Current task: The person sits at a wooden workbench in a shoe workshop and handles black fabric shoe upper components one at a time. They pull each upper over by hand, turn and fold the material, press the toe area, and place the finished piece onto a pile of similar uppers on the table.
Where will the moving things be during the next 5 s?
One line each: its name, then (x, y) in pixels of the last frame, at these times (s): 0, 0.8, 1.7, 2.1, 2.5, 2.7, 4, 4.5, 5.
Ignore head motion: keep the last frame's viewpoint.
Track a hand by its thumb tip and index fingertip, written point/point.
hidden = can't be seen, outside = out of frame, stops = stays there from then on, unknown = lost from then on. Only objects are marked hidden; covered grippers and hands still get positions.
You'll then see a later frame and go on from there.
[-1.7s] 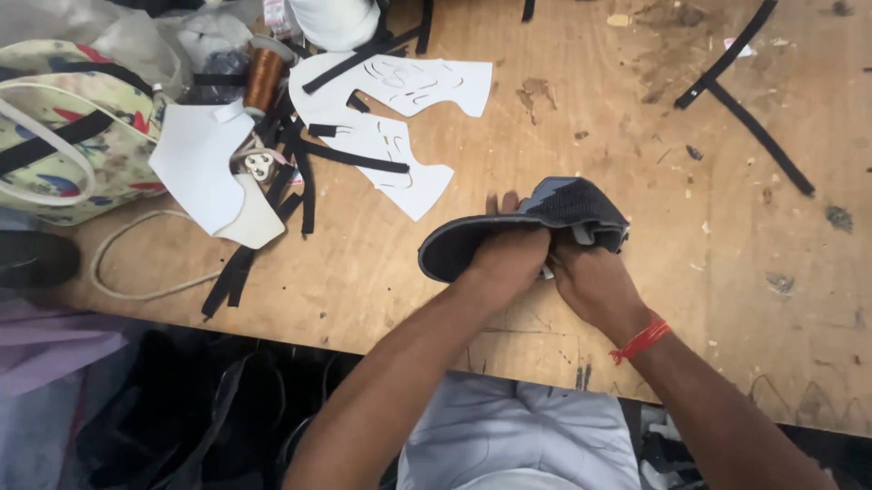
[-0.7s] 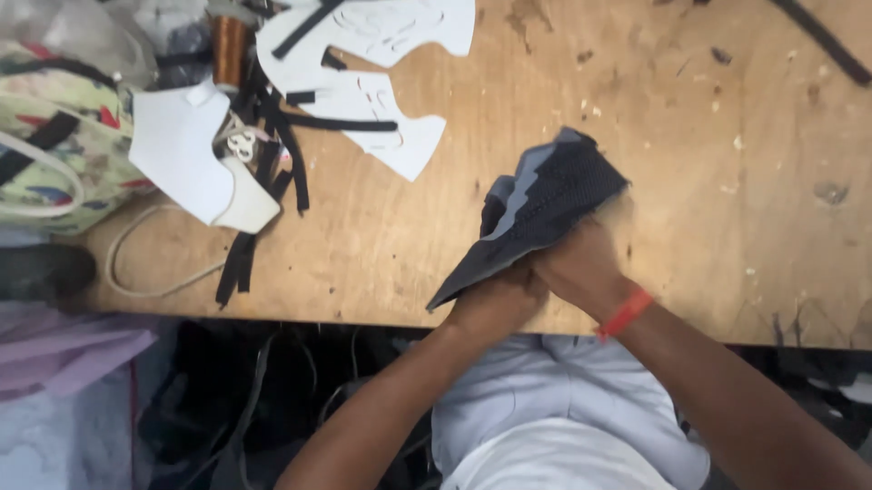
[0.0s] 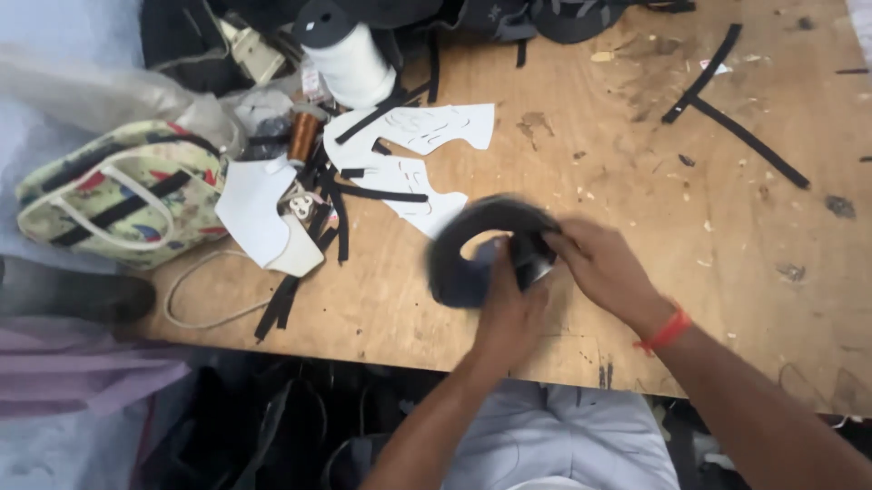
black and grey shoe upper: (490, 242) (578, 240) (587, 235) (579, 239) (574, 254) (573, 248) hidden hidden hidden
black and grey shoe upper: hidden hidden hidden hidden hidden hidden outside outside (600, 280)
left hand: (544, 284)/(529, 251) (530, 266)/(526, 238) (534, 277)/(540, 255) (543, 292)/(535, 256) (561, 317)/(539, 262) (576, 327)/(550, 260) (363, 124)/(354, 121) outside unknown
right hand: (549, 260)/(545, 251) (566, 263)/(537, 240) (567, 245)/(552, 226) (578, 265)/(558, 249) (584, 299)/(551, 284) (580, 314)/(551, 302) (618, 346)/(608, 335) unknown

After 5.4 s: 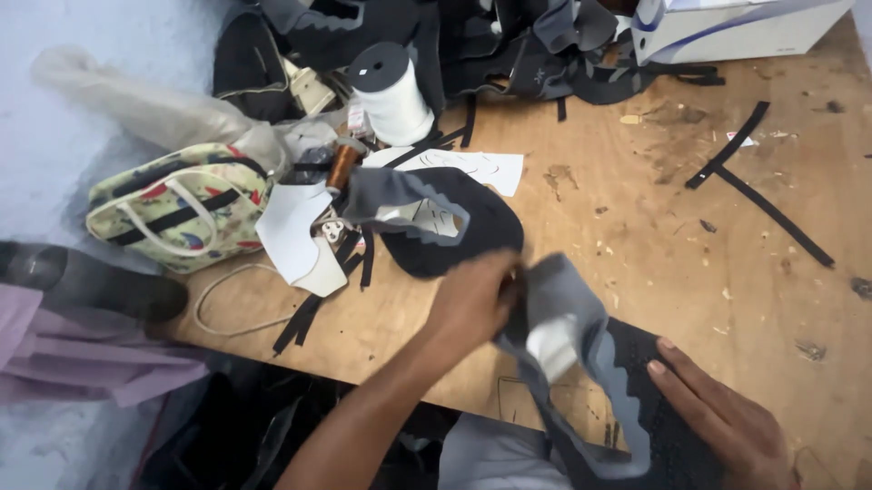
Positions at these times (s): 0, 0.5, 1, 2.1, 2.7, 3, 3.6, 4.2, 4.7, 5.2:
black and grey shoe upper: (593, 381) (558, 303) (543, 268) (573, 276) (585, 280) (570, 283) (571, 278) (564, 250) (552, 276) (552, 283)
left hand: (521, 294)/(521, 267) (560, 373)/(566, 326) (529, 330)/(536, 301) (554, 334)/(557, 305) (555, 331)/(559, 307) (554, 331)/(559, 300) (562, 325)/(563, 295) (564, 320)/(553, 287) (557, 318)/(559, 291) (574, 294)/(576, 274)
right hand: (694, 411)/(661, 362) (632, 348)/(641, 349) (571, 311)/(562, 279) (592, 307)/(589, 296) (604, 303)/(601, 298) (580, 309)/(582, 302) (580, 311)/(581, 306) (563, 270)/(560, 261) (570, 307)/(571, 308) (572, 292)/(565, 283)

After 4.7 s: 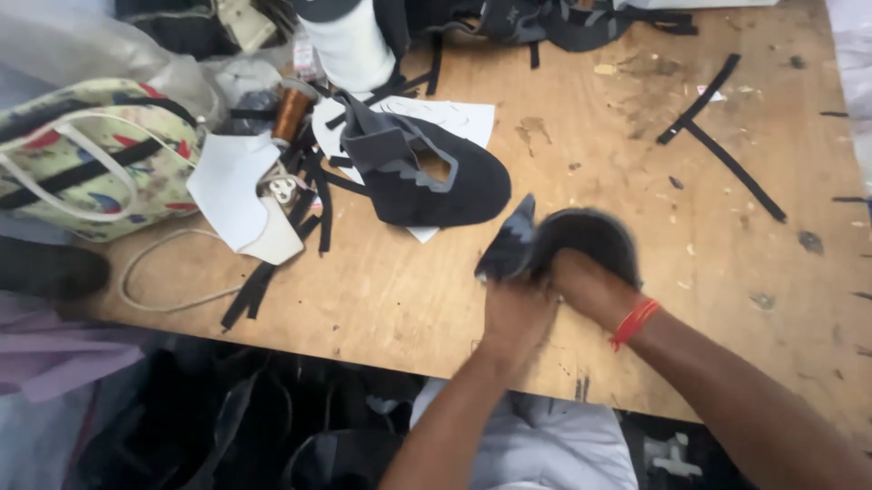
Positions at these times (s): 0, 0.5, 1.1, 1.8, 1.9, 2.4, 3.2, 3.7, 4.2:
black and grey shoe upper: (552, 245) (552, 255) (588, 254) (563, 256) (557, 260) (551, 248) (569, 285) (575, 260) (577, 257)
left hand: (552, 287)/(555, 259) (573, 264)/(575, 242) (569, 282)/(571, 268) (532, 308)/(537, 298) (530, 326)/(537, 310) (532, 299)/(547, 264) (550, 311)/(553, 268) (535, 336)/(542, 326) (536, 321)/(545, 301)
right hand: (561, 274)/(561, 275) (564, 259)/(555, 249) (568, 296)/(562, 281) (571, 292)/(566, 254) (569, 290)/(557, 260) (561, 295)/(554, 253) (572, 306)/(554, 270) (591, 283)/(577, 272) (597, 289)/(580, 275)

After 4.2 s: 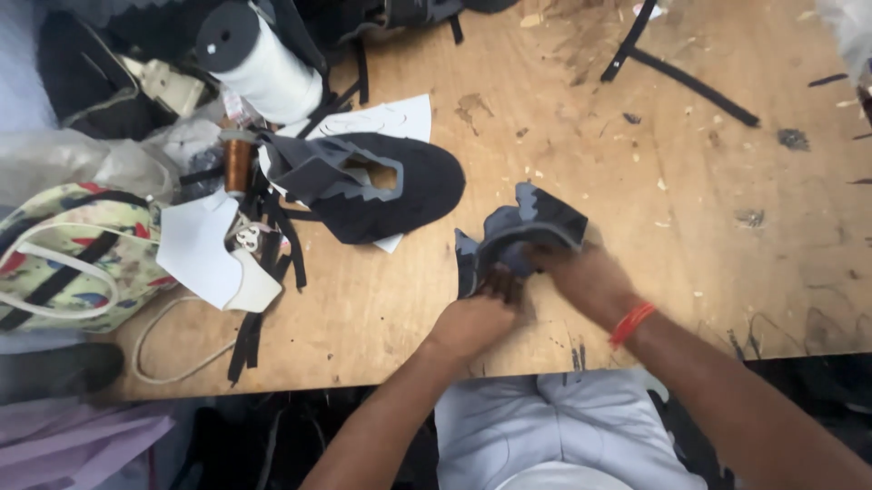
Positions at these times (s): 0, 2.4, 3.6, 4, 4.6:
black and grey shoe upper: (525, 235) (471, 240) (474, 268) (473, 256) (471, 269)
left hand: (499, 308)/(506, 286) (478, 299)/(488, 281) (475, 284)/(472, 261) (470, 266)/(469, 246) (498, 328)/(496, 301)
right hand: (549, 263)/(532, 252) (507, 272)/(503, 265) (494, 311)/(495, 274) (481, 315)/(482, 266) (481, 305)/(454, 277)

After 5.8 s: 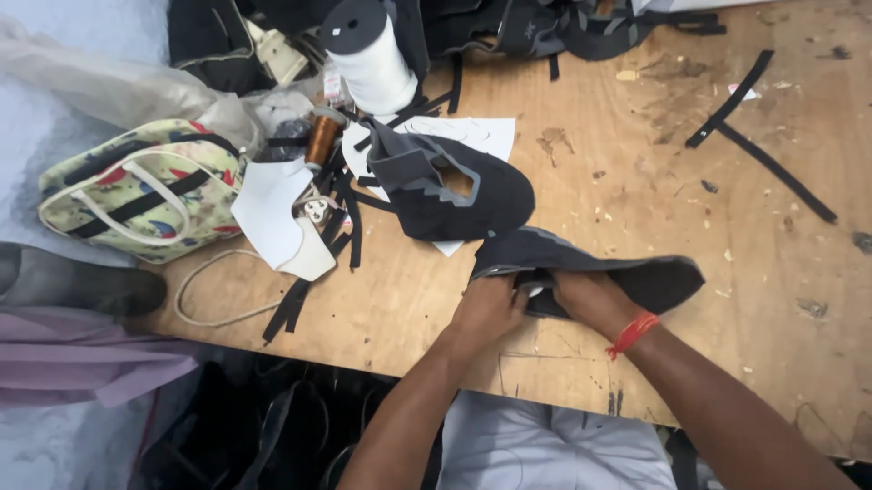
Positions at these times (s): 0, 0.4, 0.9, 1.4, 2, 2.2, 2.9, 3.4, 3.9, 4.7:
black and grey shoe upper: (572, 268) (579, 272) (581, 262) (574, 262) (578, 263) (574, 267) (590, 255) (590, 260) (533, 313) hidden
black and grey shoe upper: (450, 184) (450, 184) (450, 184) (450, 184) (450, 184) (450, 184) (450, 184) (450, 184) (450, 184) (542, 189)
left hand: (525, 287)/(525, 267) (526, 288)/(540, 259) (530, 302)/(540, 263) (528, 300)/(538, 266) (545, 320)/(546, 279) (559, 327)/(541, 282) (569, 352)/(566, 291) (586, 357)/(569, 321) (505, 328)/(542, 294) (540, 239)/(529, 226)
right hand: (556, 278)/(542, 258) (538, 293)/(543, 252) (560, 267)/(555, 243) (564, 259)/(559, 246) (581, 277)/(570, 260) (578, 290)/(560, 273) (582, 285)/(573, 262) (546, 287)/(534, 270) (561, 403)/(523, 386) (665, 377)/(698, 331)

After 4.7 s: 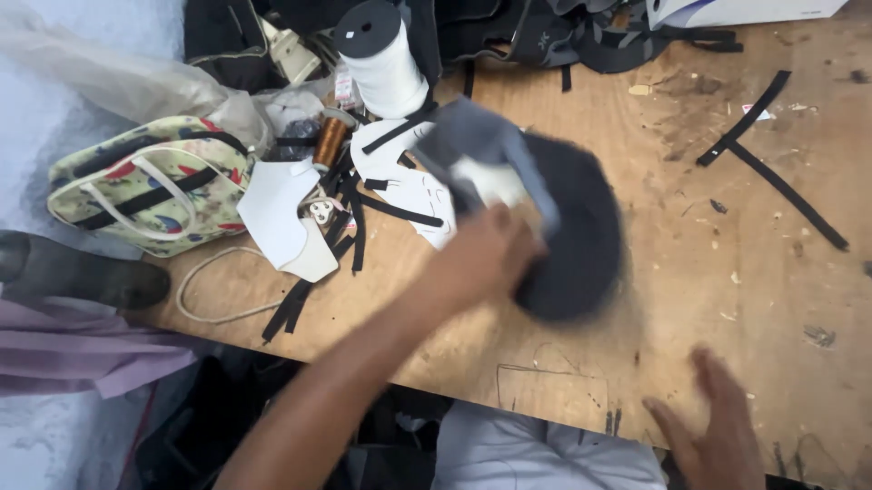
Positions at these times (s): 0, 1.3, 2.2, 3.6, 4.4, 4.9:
black and grey shoe upper: (538, 211) (590, 412) (485, 285) (515, 275) (571, 271) (561, 255)
left hand: (535, 261)/(524, 247) (553, 280)/(576, 268) (503, 308)/(511, 291) (535, 318)/(531, 283) (548, 294)/(555, 276) (570, 296)/(565, 257)
right hand: (659, 407)/(695, 362) (661, 384)/(608, 336) (546, 314)/(548, 318) (496, 353)/(489, 339) (591, 307)/(590, 294) (573, 292)/(577, 284)

